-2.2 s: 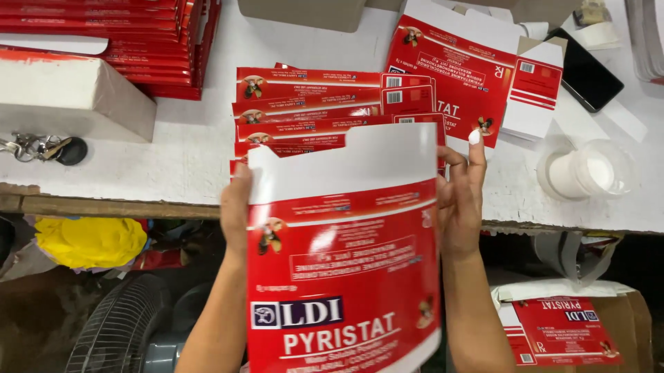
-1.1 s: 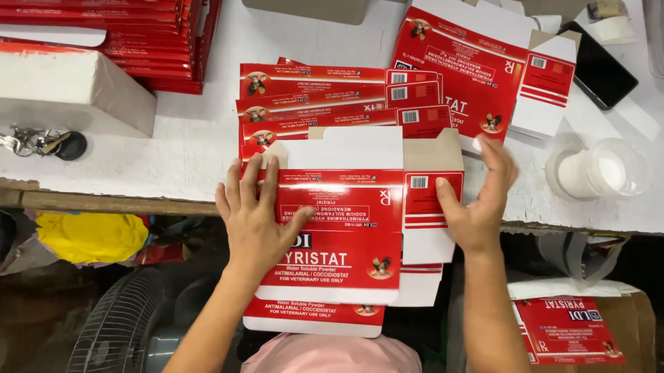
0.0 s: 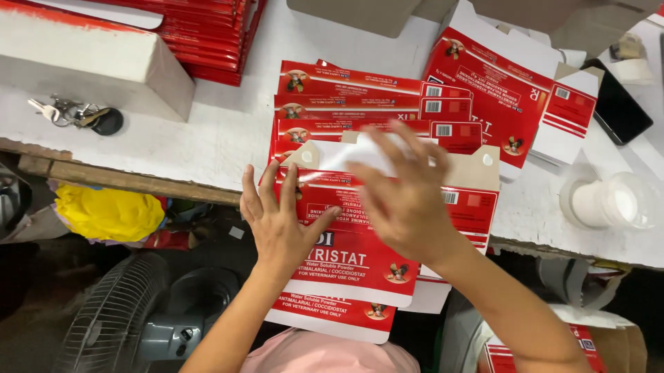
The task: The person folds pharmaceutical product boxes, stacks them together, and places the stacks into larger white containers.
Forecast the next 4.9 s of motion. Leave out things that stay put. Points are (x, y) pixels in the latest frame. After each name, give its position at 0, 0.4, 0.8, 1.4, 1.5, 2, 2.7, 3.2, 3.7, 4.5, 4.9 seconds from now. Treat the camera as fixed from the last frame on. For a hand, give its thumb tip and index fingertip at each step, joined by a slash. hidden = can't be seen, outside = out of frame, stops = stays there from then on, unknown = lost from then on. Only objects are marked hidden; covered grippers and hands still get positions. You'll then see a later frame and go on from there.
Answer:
red Pyristat carton: (358, 220) (369, 230) (398, 250) (369, 227) (367, 230) (383, 238) (364, 234) (365, 235) (363, 227) hidden hidden
red Pyristat carton: (503, 88) (503, 88) (503, 88) (503, 88) (503, 88) (503, 88) (503, 88) (515, 93) (478, 149) (388, 285) (388, 242)
left hand: (336, 212)/(292, 168) (313, 211)/(292, 177) (342, 196)/(351, 181) (356, 209)/(313, 150) (352, 207)/(311, 147) (363, 217)/(302, 152) (348, 212)/(359, 174) (383, 221)/(388, 192) (362, 209)/(370, 187) (290, 184)/(289, 194) (317, 203)/(301, 163)
right hand: (363, 189)/(357, 164) (469, 189)/(538, 153) (501, 205)/(538, 186) (398, 177)/(403, 141) (398, 219)/(404, 180) (530, 200)/(546, 167) (469, 167)/(531, 127) (576, 107)/(660, 67) unknown

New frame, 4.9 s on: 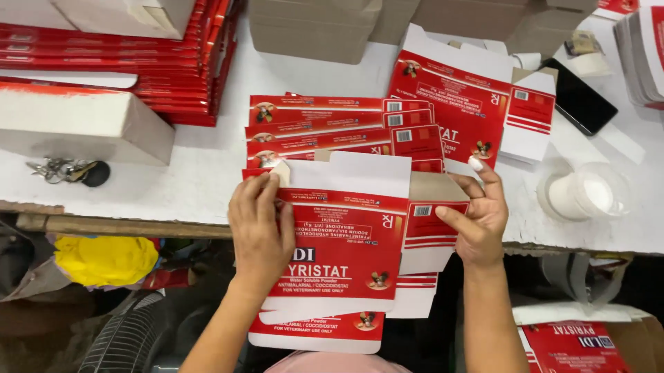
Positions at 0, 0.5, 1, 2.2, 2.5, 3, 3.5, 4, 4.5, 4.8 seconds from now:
red Pyristat carton: (348, 233) (347, 221) (341, 228) (309, 304) (354, 307) (337, 260) (336, 257) (380, 260) (348, 252) (356, 247)
left hand: (290, 211)/(269, 174) (319, 218)/(278, 176) (317, 217)/(267, 178) (253, 240)/(253, 210) (303, 212)/(305, 195) (279, 201)/(266, 181) (325, 222)/(275, 170) (334, 243)/(259, 173) (330, 214)/(299, 172) (363, 237)/(348, 187)
right hand: (438, 211)/(471, 160) (432, 198)/(453, 162) (318, 207)/(303, 157) (435, 202)/(485, 161) (474, 201)/(508, 163) (380, 171)/(374, 145) (380, 241)/(378, 217) (491, 203)/(502, 161) (421, 195)/(450, 162) (536, 239)/(589, 252)

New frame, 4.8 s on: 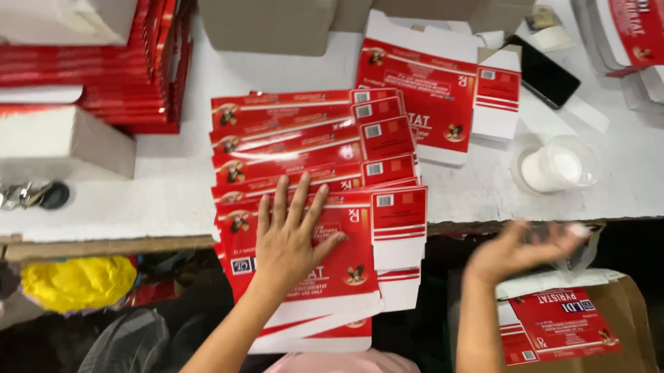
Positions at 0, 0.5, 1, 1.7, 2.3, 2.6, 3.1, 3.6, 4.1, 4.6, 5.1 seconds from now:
red Pyristat carton: (327, 254) (323, 261) (318, 264) (312, 292) (268, 296) hidden hidden hidden hidden hidden hidden
stack of folded red cartons: (313, 166) (313, 166) (317, 204) (319, 254) (276, 257) (216, 200) (194, 75) (265, 44) (233, 42) (245, 72) (237, 47)
left hand: (343, 239)/(323, 190) (342, 238)/(320, 187) (333, 120)/(295, 76) (305, 257)/(310, 177) (234, 280)/(251, 211) (176, 250)/(192, 174) (224, 130)/(158, 54) (234, 119)/(198, 59) (216, 112)/(177, 58) (234, 158)/(70, 17) (227, 122)/(111, 25)
right hand: (515, 222)/(566, 229) (499, 228)/(532, 218) (379, 211)/(440, 166) (390, 231)/(440, 177) (330, 229)/(357, 152) (271, 192)/(292, 28) (155, 102)/outside outside outside outside outside

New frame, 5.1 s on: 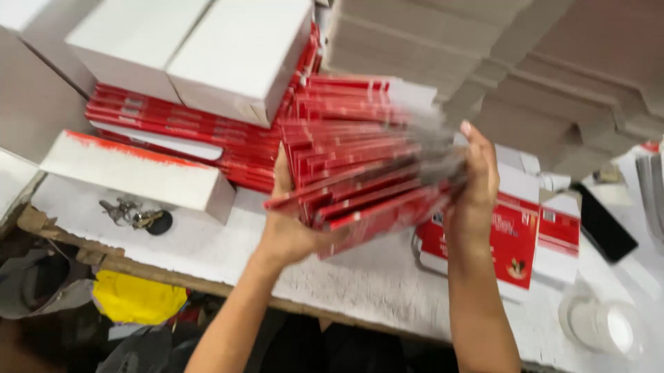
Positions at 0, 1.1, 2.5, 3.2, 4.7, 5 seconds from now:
stack of folded red cartons: (368, 166) (374, 175) (391, 159) (405, 192) (353, 200) (330, 212)
left hand: (350, 230)/(284, 136) (360, 242)/(288, 155) (306, 165)/(311, 133) (306, 174)/(324, 156) (351, 229)/(351, 182) (281, 257)/(289, 163)
right hand: (465, 144)/(464, 120) (455, 151)/(474, 117) (457, 134)/(458, 124) (448, 136)/(451, 124) (379, 246)/(392, 151) (389, 254)/(397, 163)

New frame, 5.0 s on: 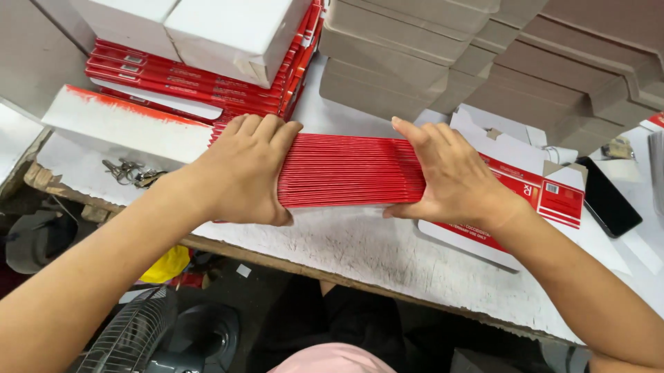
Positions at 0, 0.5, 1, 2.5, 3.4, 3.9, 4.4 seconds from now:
stack of folded red cartons: (332, 171) (325, 158) (326, 150) (330, 168) (328, 161) (319, 162) (322, 153)
left hand: (283, 214)/(293, 120) (301, 199)/(273, 98) (299, 171)/(267, 110) (220, 196)/(217, 100) (164, 176)/(164, 183) (212, 191)/(206, 189) (251, 198)/(247, 194)
right hand: (389, 215)/(402, 121) (377, 201)/(407, 104) (374, 177)/(409, 109) (404, 192)/(477, 111) (404, 186)/(469, 108) stops

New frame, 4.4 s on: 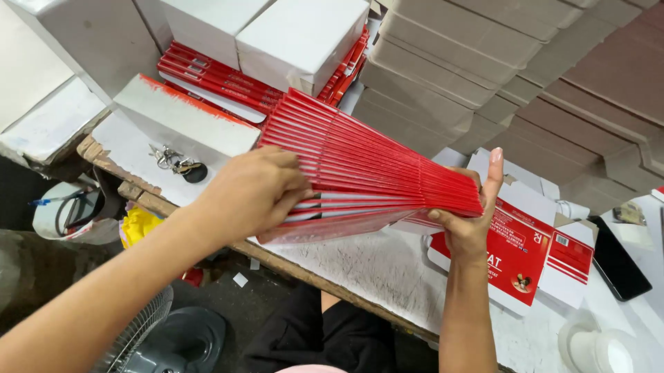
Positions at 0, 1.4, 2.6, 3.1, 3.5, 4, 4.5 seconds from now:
left hand: (302, 198)/(299, 195) (294, 132)/(295, 125) (314, 127)/(289, 112) (256, 120)/(239, 125) (279, 173)/(275, 165) (292, 170)/(278, 162) (274, 172)/(245, 187)
right hand: (431, 213)/(501, 152) (442, 229)/(504, 161) (438, 225)/(500, 161) (442, 223)/(504, 162) (442, 222)/(506, 161) (436, 213)/(502, 161) (439, 220)/(504, 160)

